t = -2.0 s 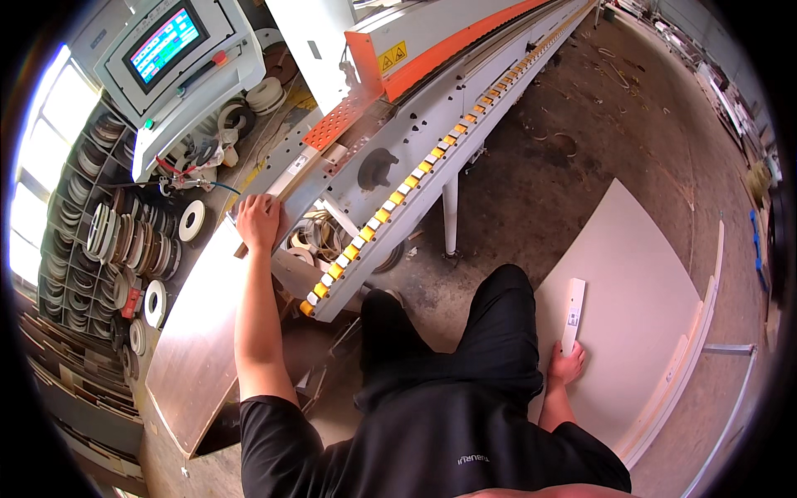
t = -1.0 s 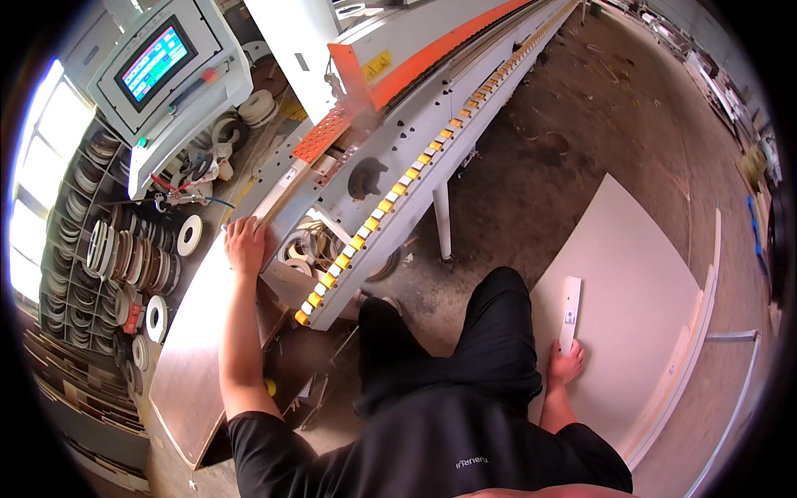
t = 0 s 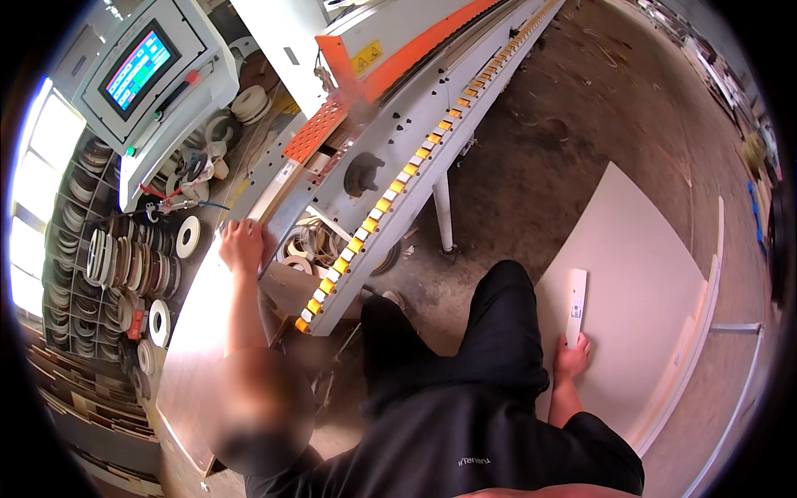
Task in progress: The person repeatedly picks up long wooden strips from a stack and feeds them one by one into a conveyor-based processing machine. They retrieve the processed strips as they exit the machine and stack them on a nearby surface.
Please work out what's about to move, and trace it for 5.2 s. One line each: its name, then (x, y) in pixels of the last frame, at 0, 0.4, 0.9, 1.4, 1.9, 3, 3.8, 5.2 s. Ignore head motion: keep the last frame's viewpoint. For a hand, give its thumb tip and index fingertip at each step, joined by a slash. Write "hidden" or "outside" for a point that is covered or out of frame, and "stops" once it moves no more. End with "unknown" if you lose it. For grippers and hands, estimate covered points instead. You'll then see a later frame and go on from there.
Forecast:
short pale wooden strip with label: (264, 204) (267, 200) (290, 169) hidden hidden hidden hidden hidden
short white wooden strip with label: (577, 309) (576, 309) (576, 310) (559, 297) (483, 308) (274, 191) (268, 199) (273, 194)
left hand: (256, 224)/(251, 225) (264, 211)/(261, 214) (289, 179)/(285, 179) (320, 203)/(318, 195) (447, 305)/(455, 299) (269, 204)/(266, 204) (267, 227)/(263, 214) (281, 226)/(269, 207)
right hand: (563, 334)/(580, 333) (564, 335)/(580, 333) (563, 333)/(580, 332) (554, 333)/(572, 325) (514, 331)/(526, 315) (479, 330)/(483, 317) stops

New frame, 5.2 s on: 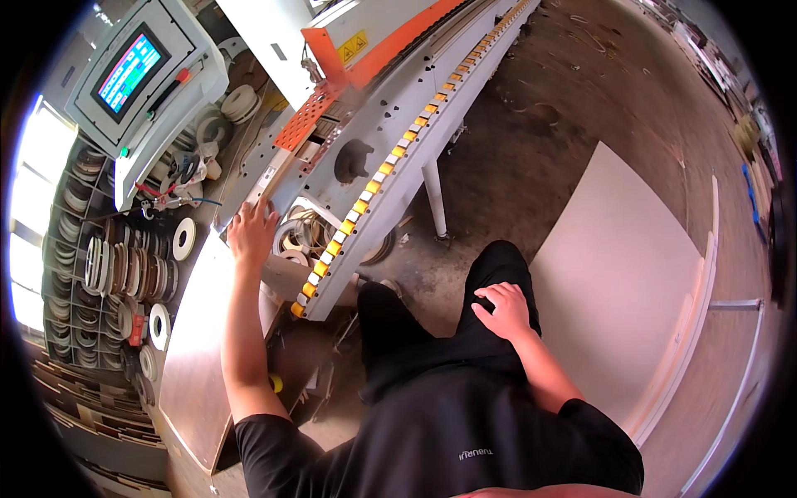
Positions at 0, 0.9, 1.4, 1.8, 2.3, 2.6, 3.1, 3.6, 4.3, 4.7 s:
short white wooden strip with label: (265, 186) (265, 185) (265, 183) (266, 181) (290, 149) hidden hidden hidden hidden hidden
medium-length white wooden strip: (673, 355) (673, 355) (673, 355) (673, 355) (673, 355) (673, 355) (673, 355) (671, 395) (720, 314) (524, 329)
left hand: (274, 216)/(262, 198) (276, 215)/(263, 197) (285, 214)/(266, 195) (291, 210)/(267, 192) (317, 176)/(286, 159) (328, 149)/(307, 134) (306, 173)/(293, 149) (274, 213)/(265, 191) (436, 266)/(456, 255) (450, 321)/(460, 315)
right hand: (476, 306)/(480, 296) (474, 305)/(477, 295) (475, 306)/(479, 296) (475, 305)/(478, 296) (476, 306)/(479, 297) (476, 305)/(479, 296) (586, 312)/(599, 308) (619, 404)/(629, 414) (570, 345)/(589, 338) (526, 328)/(535, 306)

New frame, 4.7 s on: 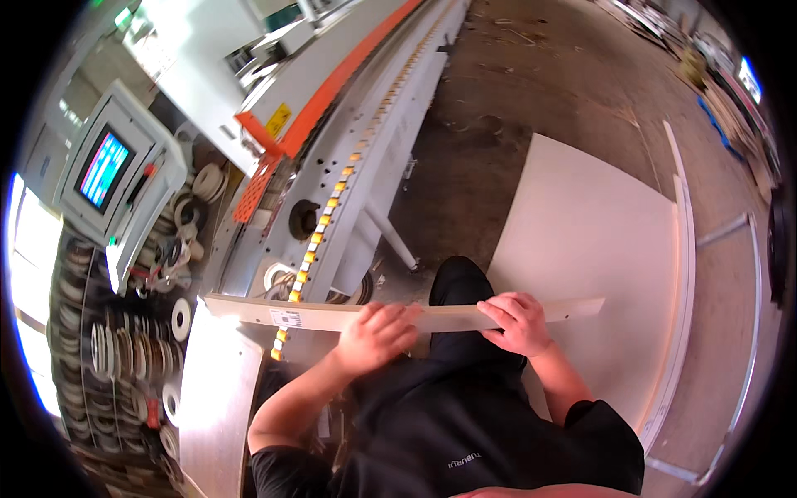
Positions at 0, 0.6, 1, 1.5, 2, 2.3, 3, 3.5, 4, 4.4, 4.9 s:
medium-length white wooden strip: (405, 317) (233, 299) (221, 306) (202, 315) (207, 311) (208, 310) (208, 311) (207, 308) (217, 286) (225, 259) (242, 233)
left hand: (403, 337)/(409, 330) (237, 335)/(230, 321) (231, 312)/(224, 306) (229, 285)/(227, 285) (228, 282)/(225, 285) (230, 281)/(225, 284) (229, 281)/(223, 284) (230, 280)/(224, 284) (242, 252)/(238, 256) (246, 241)/(242, 238) (217, 322)/(214, 320)
right hand: (485, 329)/(481, 305) (442, 326)/(445, 324) (433, 334)/(443, 330) (438, 327)/(445, 325) stops

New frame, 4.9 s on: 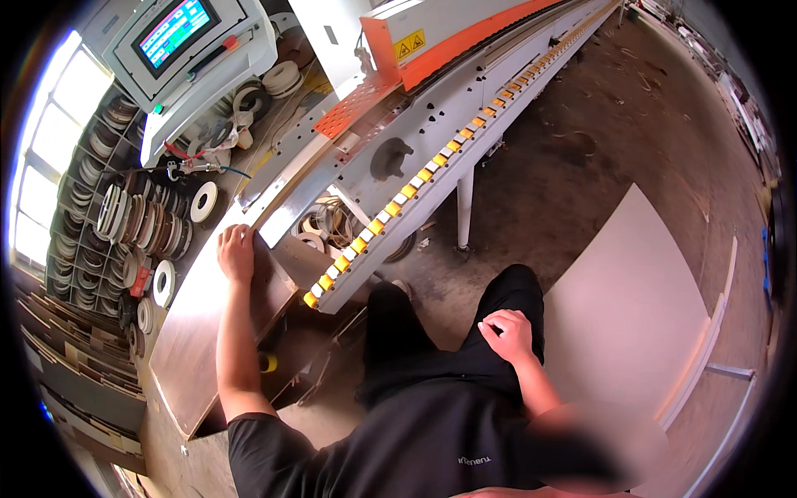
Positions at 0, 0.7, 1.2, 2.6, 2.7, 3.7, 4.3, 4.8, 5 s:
long white wooden strip: (685, 387) (685, 387) (635, 453) (622, 388) (622, 388) (605, 300) (465, 497) (353, 446) (317, 425)
left hand: (249, 230)/(246, 226) (283, 174)/(283, 163) (359, 206)/(355, 186) (369, 224)/(364, 200) (371, 225)/(365, 201) (385, 234)/(380, 209) (433, 366)/(438, 352) (367, 351)/(359, 320) (337, 322)/(333, 301)
right hand: (482, 324)/(488, 326) (527, 320)/(528, 321) (614, 443)/(620, 457) (571, 396)/(588, 407) (573, 396)/(588, 406) (610, 378)/(637, 369) (515, 356)/(520, 336) (479, 283)/(471, 271) (403, 293)/(389, 260)

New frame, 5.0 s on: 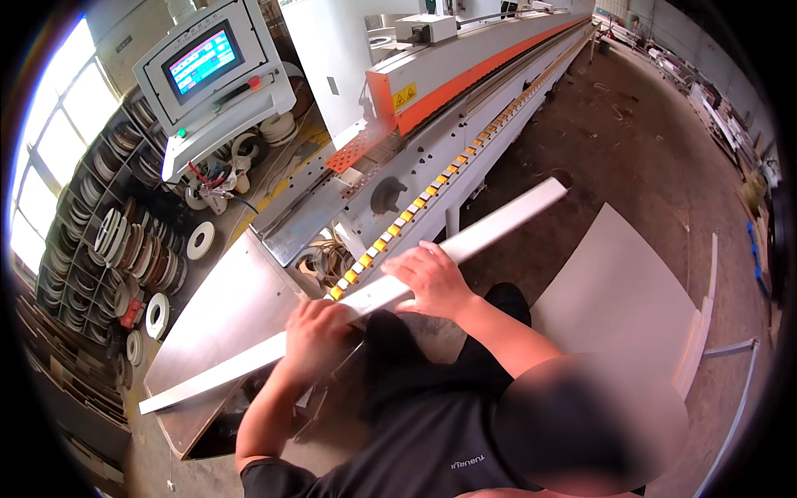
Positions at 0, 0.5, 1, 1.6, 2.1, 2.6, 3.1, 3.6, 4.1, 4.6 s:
long white wooden strip: (371, 299) (247, 277) (244, 271) (247, 254) (256, 248) (270, 237) (262, 246) (281, 226) (310, 197) (315, 195)
left hand: (345, 331)/(342, 310) (243, 293)/(240, 283) (302, 220)/(296, 217) (308, 206)/(300, 208) (327, 188)/(321, 187) (271, 245)/(267, 239) (247, 271)/(243, 270) (284, 233)/(282, 233) (293, 228)/(291, 221) (221, 304)/(215, 302)
right hand: (404, 299)/(392, 269) (475, 316)/(477, 306) (481, 323)/(488, 326) (479, 315)/(486, 320) stops

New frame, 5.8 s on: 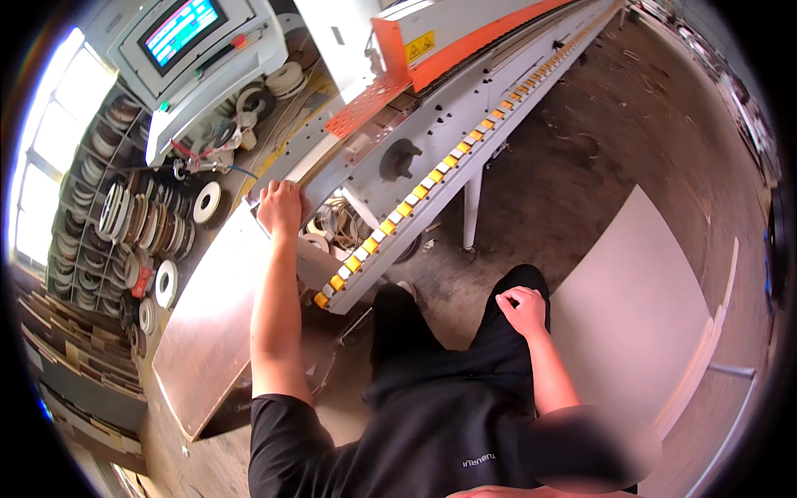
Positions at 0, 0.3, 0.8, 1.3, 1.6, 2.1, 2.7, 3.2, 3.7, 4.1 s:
long white wooden strip: (349, 124) (374, 105) hidden hidden hidden hidden hidden hidden hidden hidden
bunch of long white wooden strips: (699, 371) (699, 371) (699, 371) (663, 448) (665, 447) (665, 442) (655, 377) (617, 339) (618, 325) (609, 325)
metal spray gun with blue hose: (204, 164) (204, 164) (204, 164) (204, 164) (204, 164) (204, 164) (204, 164) (204, 164) (207, 164) (166, 174)
left hand: (297, 187)/(294, 188) (298, 179)/(293, 181) (320, 194)/(314, 192) (418, 257)/(408, 256) (347, 188)/(337, 190) (362, 179)/(353, 181) (377, 209)/(375, 198) (286, 173)/(280, 164) (206, 167)/(202, 166) (172, 168)/(165, 167)
right hand: (500, 298)/(505, 302) (517, 293)/(517, 292) (614, 379)/(620, 382) (629, 443)/(641, 461) (628, 444)/(642, 458) (619, 437)/(636, 449) (579, 410)/(605, 419) (568, 397)/(599, 406) (571, 398)/(603, 403) (565, 401)/(592, 400)

